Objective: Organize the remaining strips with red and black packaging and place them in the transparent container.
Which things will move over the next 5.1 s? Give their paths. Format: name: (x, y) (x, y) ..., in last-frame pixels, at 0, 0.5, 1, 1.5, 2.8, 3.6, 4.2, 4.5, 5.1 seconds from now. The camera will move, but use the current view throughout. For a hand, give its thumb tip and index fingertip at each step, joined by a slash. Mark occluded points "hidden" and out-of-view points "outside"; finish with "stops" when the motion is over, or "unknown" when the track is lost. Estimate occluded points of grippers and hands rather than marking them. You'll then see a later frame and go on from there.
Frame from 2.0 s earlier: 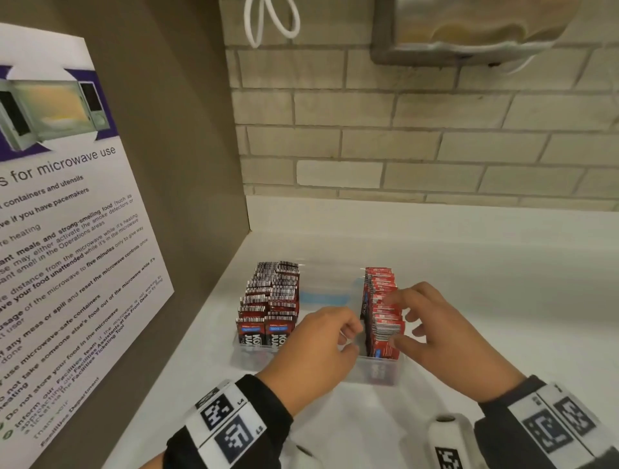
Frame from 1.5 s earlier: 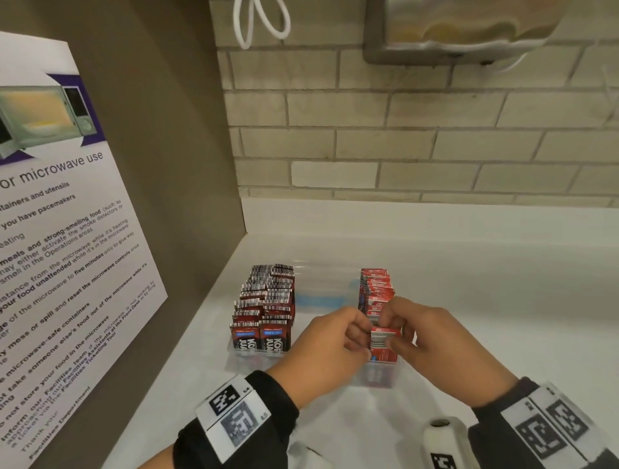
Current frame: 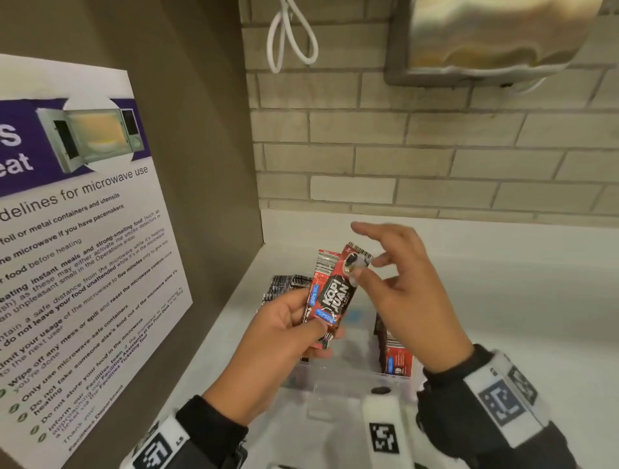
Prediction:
red and black coffee sachet: (340, 287) (335, 311) (336, 296) (326, 305) (324, 310) hidden hidden hidden hidden
red and black coffee sachet: (318, 288) (297, 264) (245, 260) (238, 275) (263, 256) (331, 311) (324, 314) (325, 310) (324, 300)
left hand: (324, 322)/(337, 294) (317, 280)/(314, 264) (252, 263)/(260, 255) (249, 281)/(256, 266) (261, 255)/(251, 240) (278, 373)/(271, 318) (281, 365)/(273, 323) (276, 360)/(274, 325) (279, 353)/(276, 322)
right hand: (355, 267)/(345, 231) (338, 304)/(339, 298) (350, 265)/(342, 271) (337, 291)/(334, 291) (291, 258)/(288, 253) (333, 323)/(340, 315) (326, 337)/(337, 327) (324, 323)/(335, 328) (326, 318)/(332, 323)

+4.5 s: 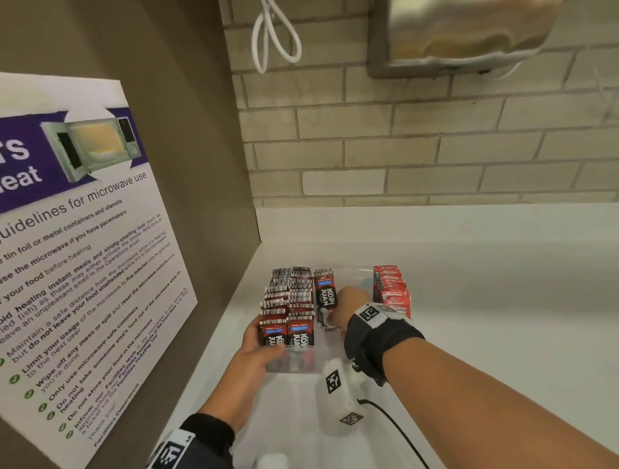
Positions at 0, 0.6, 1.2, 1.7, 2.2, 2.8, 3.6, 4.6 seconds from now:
red and black coffee sachet: hidden hidden hidden hidden hidden hidden (398, 328) (366, 259)
left hand: (282, 350)/(278, 318) (285, 344)/(280, 315) (296, 346)/(280, 312) (285, 341)/(276, 313) (289, 350)/(281, 312) (254, 326)/(228, 286) (382, 329)/(385, 289) (370, 275)/(389, 259)
right hand: (326, 313)/(336, 317) (327, 308)/(333, 313) (332, 310)/(334, 313) (325, 304)/(332, 319) (332, 308)/(332, 315) (344, 285)/(332, 289) (402, 317)/(393, 295) (373, 230)/(370, 217)

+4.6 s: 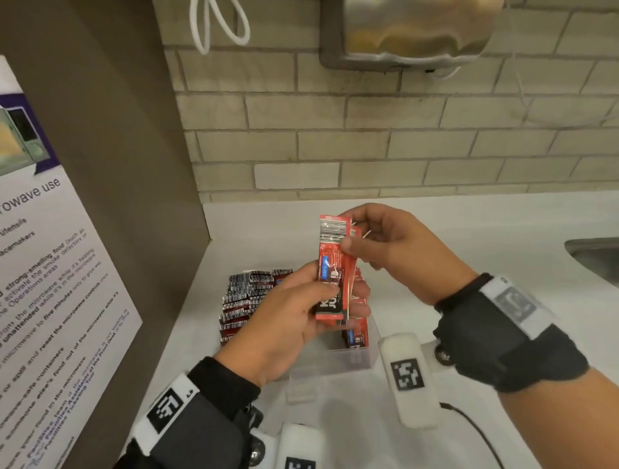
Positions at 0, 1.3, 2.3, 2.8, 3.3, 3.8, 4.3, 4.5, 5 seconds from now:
red and black coffee sachet: (333, 268) (317, 278) (295, 290) (286, 294) (286, 295) hidden hidden hidden hidden
red and black coffee sachet: hidden (286, 278) (151, 255) (152, 266) (169, 275) (254, 265) (248, 267) (248, 271) (272, 290)
red and black coffee sachet: hidden (276, 272) (137, 251) (137, 261) (157, 270) (235, 269) (242, 280) (239, 280) (228, 263)
left hand: (338, 285)/(356, 268) (298, 286)/(302, 266) (178, 255)/(175, 238) (177, 268)/(174, 250) (190, 279)/(195, 261) (258, 284)/(262, 258) (251, 281)/(271, 264) (263, 297)/(273, 271) (254, 272)/(249, 261)
right hand: (339, 239)/(336, 225) (323, 263)/(329, 224) (290, 300)/(300, 285) (287, 309)/(300, 306) (290, 316)/(300, 314) (261, 302)/(267, 282) (248, 313)/(251, 279) (260, 285)/(250, 255) (286, 300)/(285, 291)

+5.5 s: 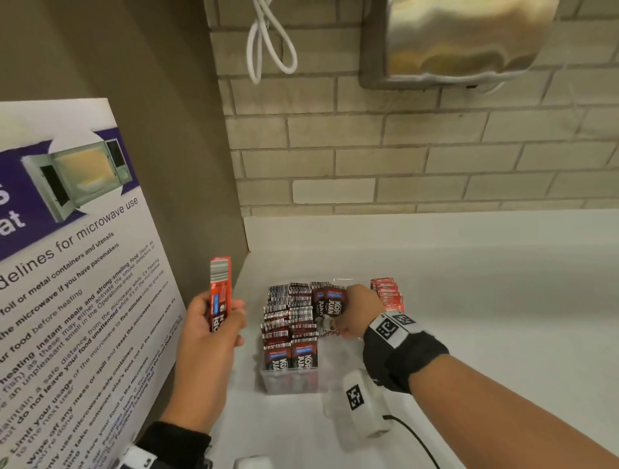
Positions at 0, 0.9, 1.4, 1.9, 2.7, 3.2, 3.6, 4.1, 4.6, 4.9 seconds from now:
red and black coffee sachet: (335, 308) (325, 309) (323, 314) (323, 314) hidden hidden hidden hidden hidden hidden
red and black coffee sachet: (221, 298) (224, 319) (249, 294) (283, 294) (331, 315) (324, 313) stops
left hand: (242, 307)/(234, 293) (237, 333)/(239, 310) (249, 310)/(253, 290) (265, 277)/(297, 299) (296, 390)/(280, 326) (280, 374)/(282, 335) (277, 375)/(282, 337) (277, 373)/(281, 337) (278, 327)/(283, 293) (384, 332)/(386, 298)
right hand: (332, 320)/(338, 308) (327, 319)/(337, 321) (326, 297)/(340, 307) (286, 267)/(280, 256) (330, 331)/(334, 321) (320, 325)/(331, 335) (310, 324)/(321, 336) (315, 339)/(324, 336) (396, 298)/(376, 283) (400, 330)/(393, 289)

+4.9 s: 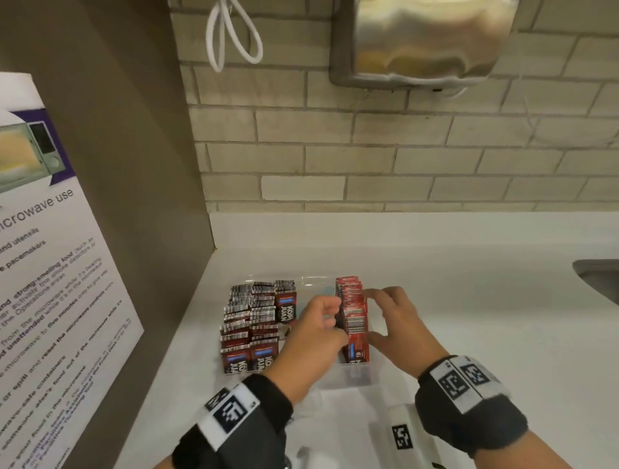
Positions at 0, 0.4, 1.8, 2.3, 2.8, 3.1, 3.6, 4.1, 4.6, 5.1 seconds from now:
red and black coffee sachet: hidden hidden (306, 313) (288, 284) (287, 292) (253, 301) (295, 310) (287, 316) (279, 330) (279, 330)
red and black coffee sachet: hidden hidden hidden hidden hidden hidden (198, 272) (174, 300) (221, 302) (262, 273)
bunch of red and black coffee sachets: (356, 337) (355, 337) (301, 321) (270, 306) (244, 306) (202, 268) (172, 279) (149, 307) (196, 308) (223, 306)
left hand: (345, 331)/(348, 297) (351, 342)/(342, 304) (319, 331)/(328, 306) (297, 309)/(288, 284) (271, 318)/(274, 293) (235, 280)/(228, 265) (216, 285)/(212, 266) (191, 306)/(187, 292) (231, 308)/(235, 290) (238, 300)/(244, 280)
right hand: (362, 329)/(356, 288) (358, 329)/(354, 294) (309, 303)/(318, 261) (295, 328)/(295, 304) (306, 276)/(309, 248) (282, 300)/(282, 287) (307, 315)/(308, 311) (284, 335)/(292, 329) (249, 314)/(263, 295) (261, 308)/(278, 309)

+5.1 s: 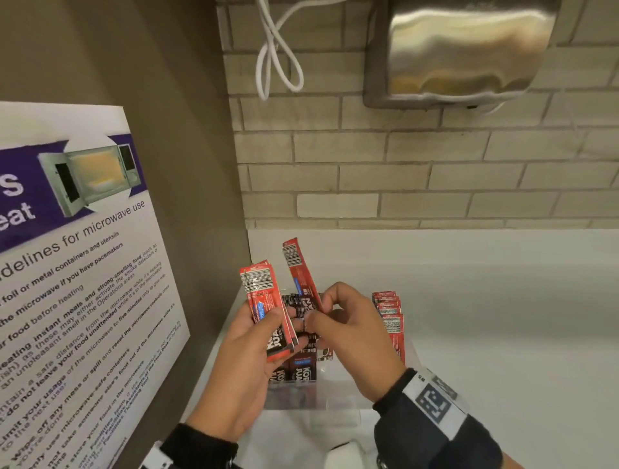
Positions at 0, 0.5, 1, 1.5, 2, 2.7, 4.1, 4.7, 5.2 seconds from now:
red and black coffee sachet: (304, 280) (293, 293) (314, 293) (337, 326) (323, 333) (320, 330) (321, 330) (322, 329) hidden
red and black coffee sachet: hidden (272, 305) (267, 284) (253, 292) (235, 316) (246, 362) (241, 366) (256, 307) (331, 278)
bunch of red and black coffee sachets: (268, 309) (257, 305) (246, 279) (233, 285) (214, 313) (230, 357) (223, 360) (236, 301) (311, 292)
left hand: (281, 307)/(286, 288) (288, 314)/(288, 289) (275, 290)/(271, 274) (263, 296)/(257, 279) (243, 319)/(239, 301) (259, 364)/(245, 351) (253, 360)/(240, 349) (268, 304)/(270, 296) (315, 279)/(334, 276)
right hand: (302, 315)/(319, 315) (301, 312)/(298, 297) (322, 307)/(332, 294) (339, 332)/(338, 328) (324, 343)/(335, 323) (315, 338)/(330, 341) (315, 352)/(330, 355) (329, 295)/(334, 294) (315, 299)/(323, 281)

